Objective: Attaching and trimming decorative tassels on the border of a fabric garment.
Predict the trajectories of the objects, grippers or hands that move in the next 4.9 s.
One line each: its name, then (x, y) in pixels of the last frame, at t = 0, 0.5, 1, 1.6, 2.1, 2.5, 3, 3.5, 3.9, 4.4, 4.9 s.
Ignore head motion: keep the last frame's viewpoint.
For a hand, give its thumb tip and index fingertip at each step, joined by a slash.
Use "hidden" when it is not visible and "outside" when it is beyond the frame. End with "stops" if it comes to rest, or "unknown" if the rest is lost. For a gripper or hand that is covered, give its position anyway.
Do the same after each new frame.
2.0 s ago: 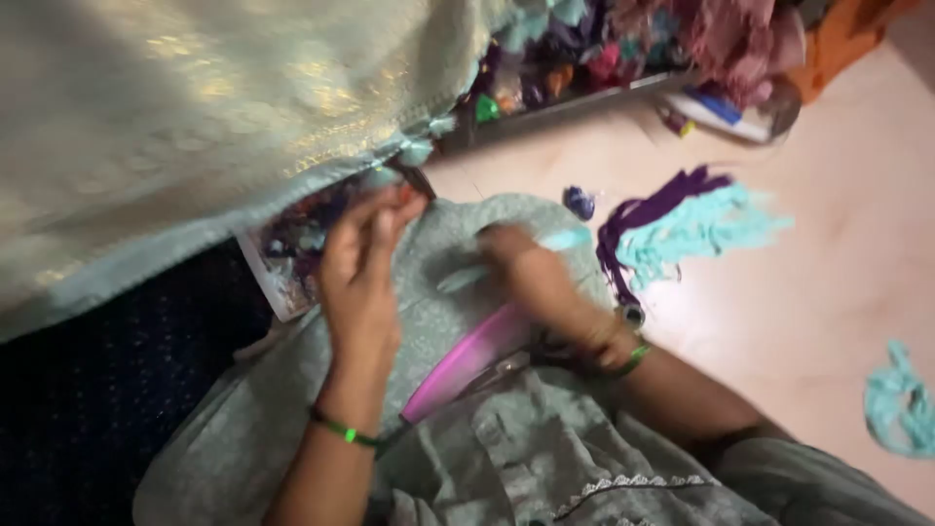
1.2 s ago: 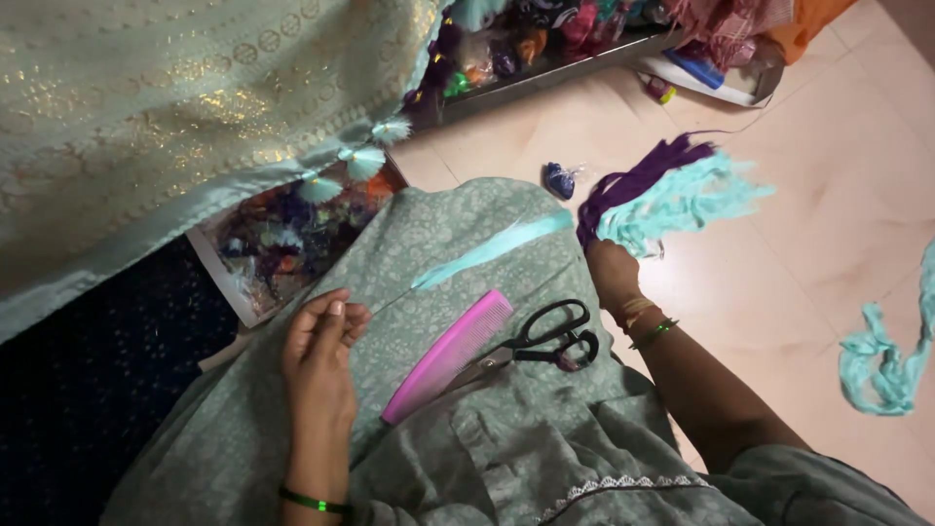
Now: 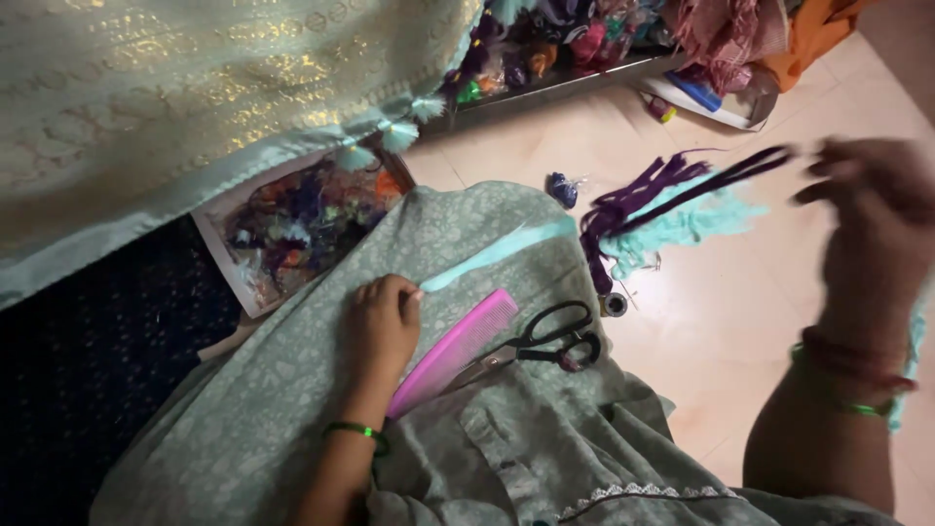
pink plastic comb: (453, 351) (453, 351) (453, 351) (453, 351) (446, 367) (674, 301) (625, 203) (616, 190) (584, 214) (586, 229) (402, 410)
light blue thread bundle with needle: (494, 251) (312, 394) (269, 427) stops
purple thread bundle with needle: (701, 187) (592, 206) (426, 313) (329, 392) (261, 427) (563, 322) (496, 253) (475, 273) (484, 286) (464, 301) (301, 281)
left hand: (419, 296)/(410, 294) (214, 510)/(208, 506) (406, 407)/(401, 387) (269, 504)/(259, 491) (216, 456)/(193, 444) (599, 260)/(614, 227) (369, 304)/(371, 281) (382, 338)/(394, 336) (396, 362)/(407, 368) (368, 373)/(380, 376) (375, 270)/(373, 243)
right hand: (824, 200)/(813, 161) (626, 194)/(613, 190) (438, 398)/(421, 386) (363, 194)/(352, 164) (493, 346)/(462, 334) (616, 304)/(597, 302) (635, 217)/(626, 215) (631, 224)/(631, 212) (621, 252)/(616, 238) (619, 248)/(624, 234) (519, 291)/(502, 281)

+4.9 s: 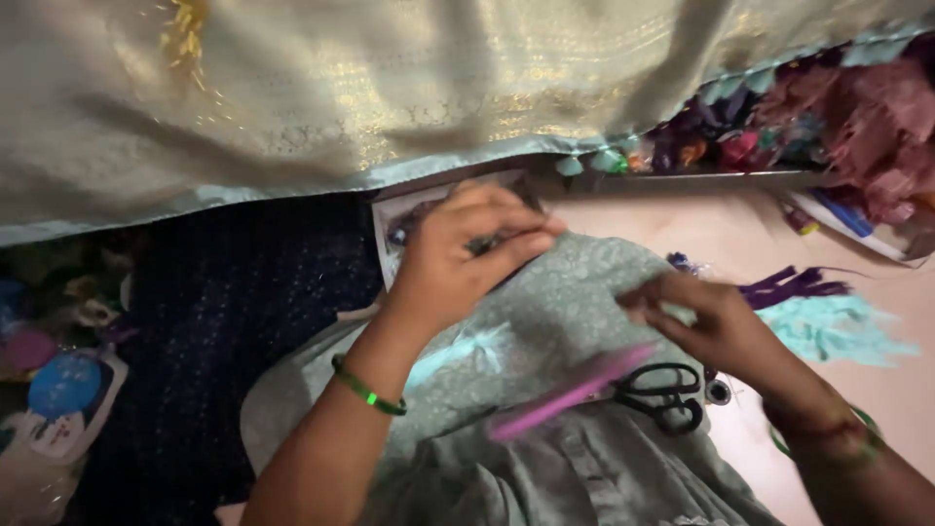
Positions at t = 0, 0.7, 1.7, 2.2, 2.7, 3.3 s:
purple thread bundle with needle: (489, 241) (590, 276) hidden hidden hidden hidden
pale blue and gold saree: (394, 88) (394, 88) (418, 86) (419, 100) (421, 94) (439, 85)
left hand: (549, 247)/(554, 225) (582, 279)/(588, 268) (525, 212)/(524, 195) (535, 243)/(540, 231) (552, 236)/(563, 236) (576, 227)/(587, 228)
right hand: (643, 315)/(628, 302) (610, 246)/(606, 237) (680, 238)/(665, 221) (578, 242)/(565, 247) (570, 237)/(579, 216) (686, 187)/(698, 155)

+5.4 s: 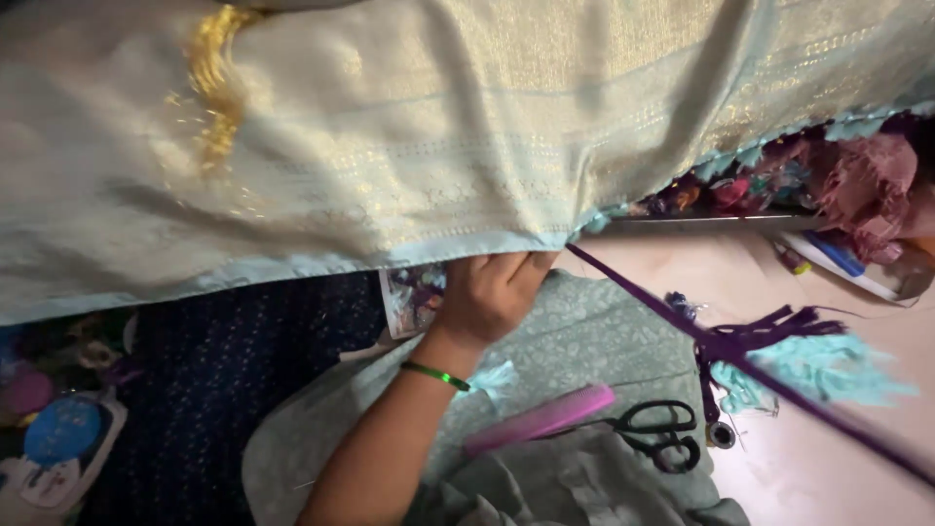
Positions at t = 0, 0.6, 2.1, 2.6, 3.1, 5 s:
pink plastic comb: (539, 419) (539, 419) (576, 366) (643, 213) (637, 287) (587, 384)
purple thread bundle with needle: hidden (543, 272) (526, 261) (521, 265) (521, 253) (558, 240)
pale blue and gold saree: (438, 131) (409, 133) (407, 148) (390, 140) (396, 138) (197, 167)
left hand: (550, 250)/(554, 232) (539, 251)/(559, 248) (559, 200)/(567, 213) (540, 201)/(547, 222) (537, 201)/(550, 219) (571, 219)/(569, 217)

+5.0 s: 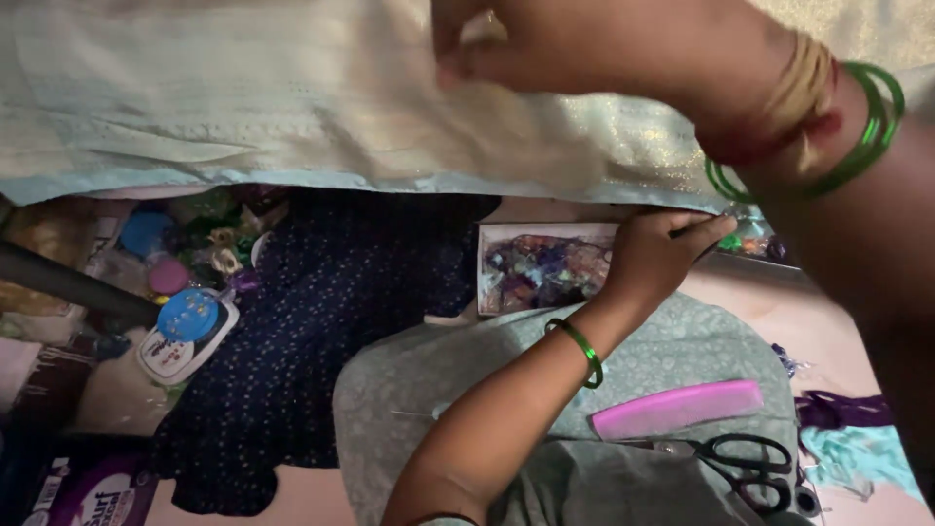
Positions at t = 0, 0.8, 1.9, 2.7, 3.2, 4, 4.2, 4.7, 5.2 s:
purple thread bundle with needle: (704, 245) hidden (677, 273) (679, 259) (679, 267) (698, 254) stops
pale blue and gold saree: (394, 110) (569, 91) (618, 101) (616, 111) (612, 126) (614, 122) stops
left hand: (729, 227)/(720, 226) (704, 228)/(701, 242) (695, 225)/(707, 232) (685, 225)/(695, 235) (685, 229)/(693, 235) (692, 226)/(700, 235) stops

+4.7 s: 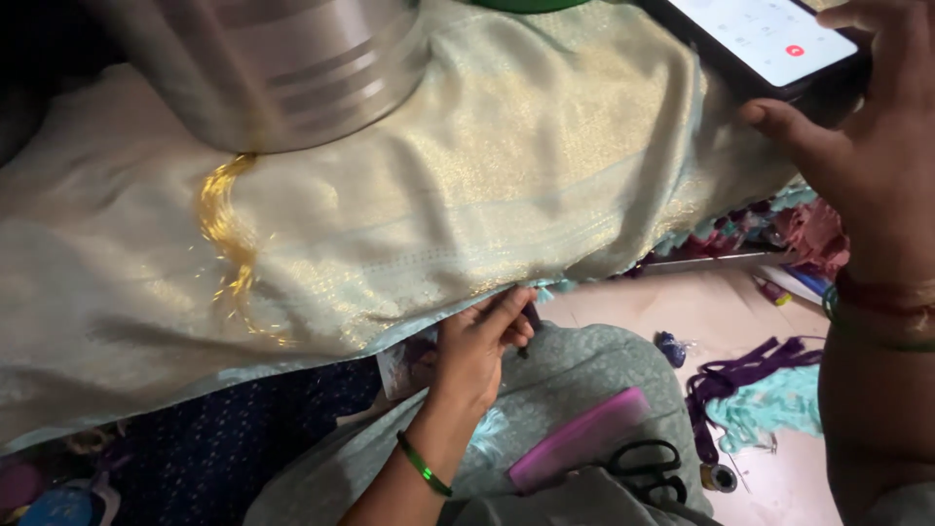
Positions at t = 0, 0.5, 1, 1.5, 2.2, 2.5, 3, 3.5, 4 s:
purple thread bundle with needle: (530, 317) (534, 314) (531, 315) (525, 318) (506, 365) (496, 361) (501, 344) (505, 327) (457, 352)
pale blue and gold saree: (416, 219) (418, 216) (423, 217) (409, 224) (411, 218) (412, 213) (379, 211) (395, 218) (396, 220)
left hand: (519, 293)/(529, 294) (518, 294)/(527, 293) (519, 296)/(531, 299) (514, 297)/(528, 301) (527, 331)/(533, 329) (510, 326)/(515, 324) (473, 318)/(471, 299) (502, 332)/(501, 325) (487, 333)/(482, 328)
right hand: (749, 128)/(840, 45) (765, 128)/(864, 35) (737, 223)/(770, 194) (533, 378)/(538, 330) (560, 303)/(542, 287) (519, 314)/(484, 308) (479, 296)/(471, 287) (520, 340)/(508, 311) (553, 350)/(509, 338)

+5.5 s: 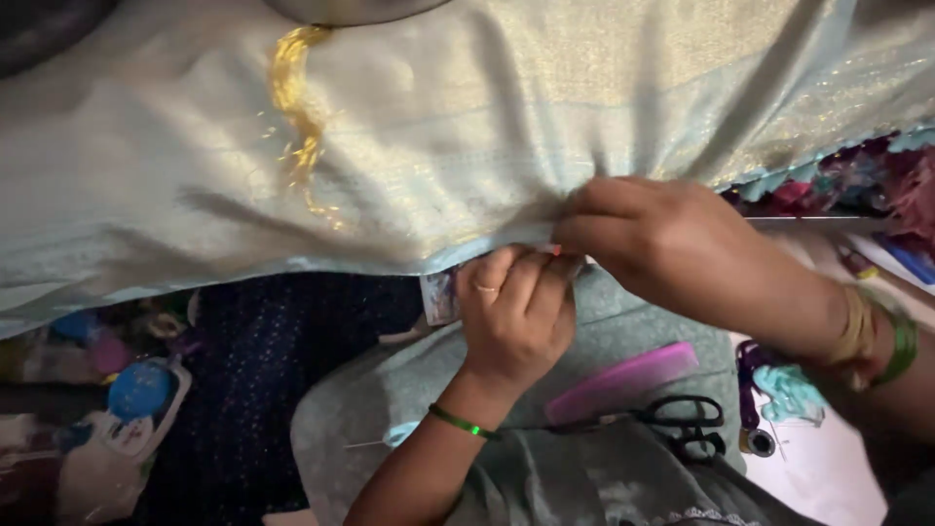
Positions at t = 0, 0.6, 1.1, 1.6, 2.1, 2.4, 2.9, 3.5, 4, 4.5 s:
purple thread bundle with needle: hidden (545, 300) (577, 274) (581, 273) (552, 278) (536, 282) (596, 265) (590, 281) (585, 292) (593, 271)
left hand: (564, 270)/(570, 255) (575, 281)/(572, 275) (580, 283)/(576, 276) (579, 285)/(573, 274) (545, 276)/(542, 271) (575, 268)/(571, 258) (599, 278)/(586, 268) (585, 279)/(575, 267) (611, 294)/(610, 286) (599, 286)/(600, 274)
right hand: (591, 251)/(564, 234) (602, 287)/(599, 266) (644, 287)/(640, 254) (638, 302)/(605, 275) (560, 252)/(542, 243) (605, 250)/(594, 217) (617, 262)/(608, 267) (619, 266)/(615, 267) (618, 269)/(625, 257) (641, 282)/(626, 267)

